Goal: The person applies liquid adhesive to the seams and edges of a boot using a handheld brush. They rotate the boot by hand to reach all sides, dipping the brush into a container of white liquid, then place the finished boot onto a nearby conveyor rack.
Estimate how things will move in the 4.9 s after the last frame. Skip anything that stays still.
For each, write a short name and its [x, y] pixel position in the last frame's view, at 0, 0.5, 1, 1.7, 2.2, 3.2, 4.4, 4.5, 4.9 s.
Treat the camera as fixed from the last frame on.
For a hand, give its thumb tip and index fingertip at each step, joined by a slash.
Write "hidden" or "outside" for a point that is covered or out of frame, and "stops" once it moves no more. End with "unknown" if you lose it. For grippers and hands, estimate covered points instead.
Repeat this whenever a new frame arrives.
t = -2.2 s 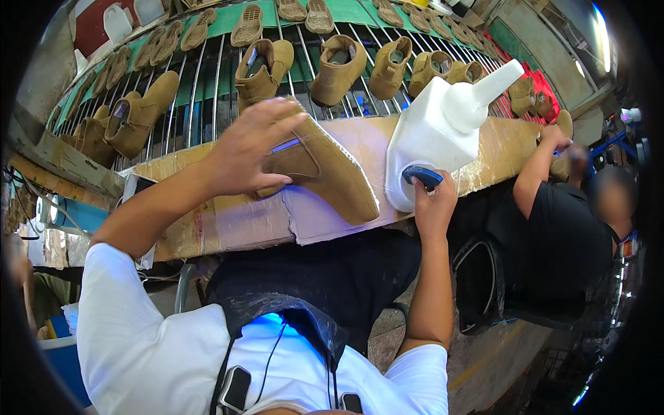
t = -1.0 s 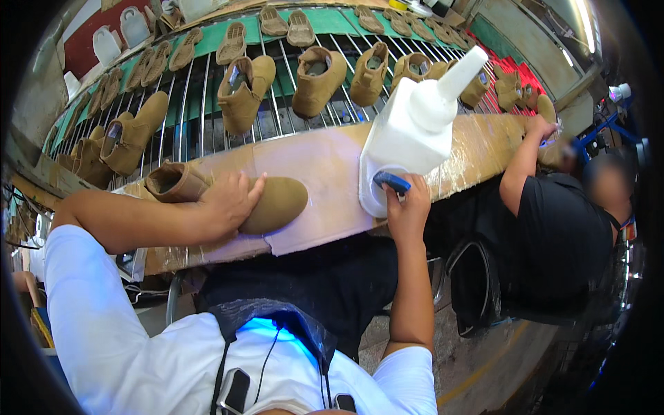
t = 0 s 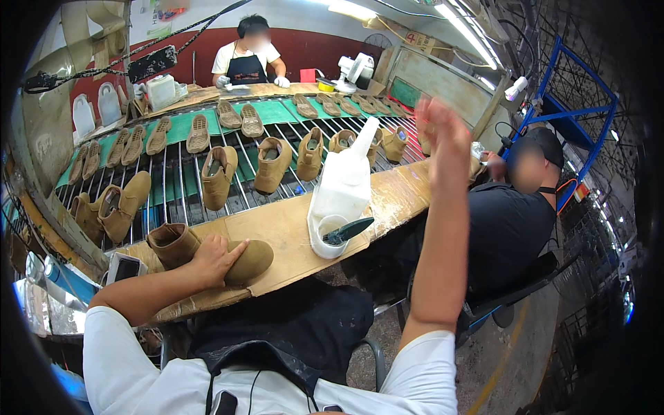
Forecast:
tan suede ankle boot: [211, 257] [212, 257] [210, 257] [205, 260] [217, 201] [246, 280] stops
blue glue brush: [348, 231] [348, 231] [348, 231] [348, 231] [348, 231] [362, 229] [302, 253] [302, 256] [303, 263]
left hand: [226, 280]/[247, 241] [226, 279]/[248, 240] [223, 278]/[245, 240] [216, 285]/[244, 246] [243, 248]/[213, 194] [249, 270]/[247, 244] [251, 284]/[257, 273] stops
right hand: [438, 106]/[425, 103] outside outside [453, 75]/[455, 60] [367, 235]/[370, 227] [355, 231]/[359, 229] [302, 247]/[300, 248] [302, 250]/[301, 250] [303, 261]/[302, 256]

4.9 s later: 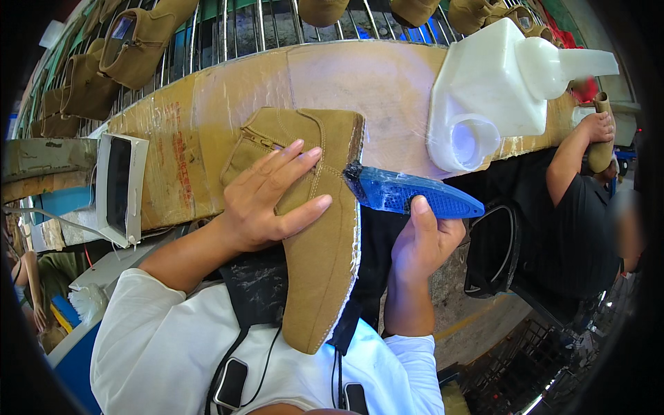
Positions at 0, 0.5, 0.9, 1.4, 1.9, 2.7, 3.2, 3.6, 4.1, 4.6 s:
tan suede ankle boot: [309, 210] [310, 210] [310, 208] [320, 211] [333, 211] [356, 197] [390, 173] [407, 128] [327, 151] [343, 197]
blue glue brush: [413, 194] [418, 220] [410, 331] [446, 288] [462, 325] [497, 301] [536, 297] [552, 237] [478, 162] [478, 158]
left hand: [311, 202]/[330, 197] [310, 202]/[331, 194] [310, 202]/[332, 189] [314, 197]/[351, 182] [308, 189]/[368, 164] [330, 176]/[376, 134] [354, 168]/[393, 103] [364, 143]/[400, 68] [315, 197]/[305, 88] [319, 258]/[336, 153]
right hand: [419, 203]/[419, 185] [423, 232]/[421, 210] [399, 347]/[409, 311] [446, 306]/[453, 269] [458, 349]/[474, 308] [517, 331]/[504, 280] [536, 350]/[541, 292] [556, 274]/[562, 231] [483, 167]/[489, 155] [507, 158]/[498, 145]

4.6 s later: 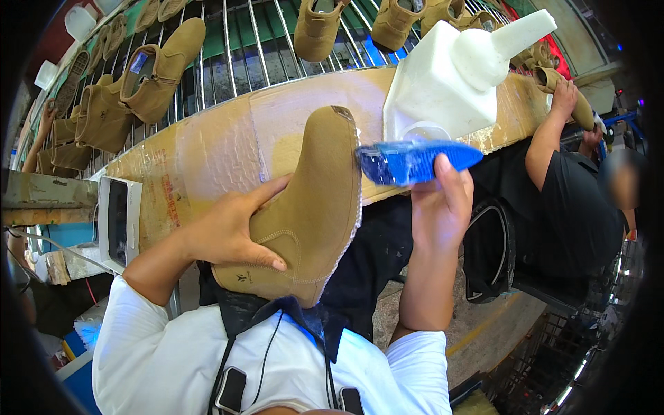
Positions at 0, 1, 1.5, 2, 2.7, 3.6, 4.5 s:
tan suede ankle boot: [301, 218] [299, 209] [295, 213] [287, 212] [276, 212] [278, 214] [257, 216]
blue glue brush: [417, 162] [416, 254] [396, 284] [407, 258] [447, 187] [419, 279] [425, 285]
left hand: [284, 272]/[293, 181] [287, 263]/[297, 154] [278, 237]/[296, 152] unknown
right hand: [445, 155]/[437, 145] [421, 285]/[424, 248] [383, 297]/[405, 276] [384, 269]/[407, 240] [444, 190]/[446, 185] [416, 302]/[429, 269] [413, 308]/[443, 286]

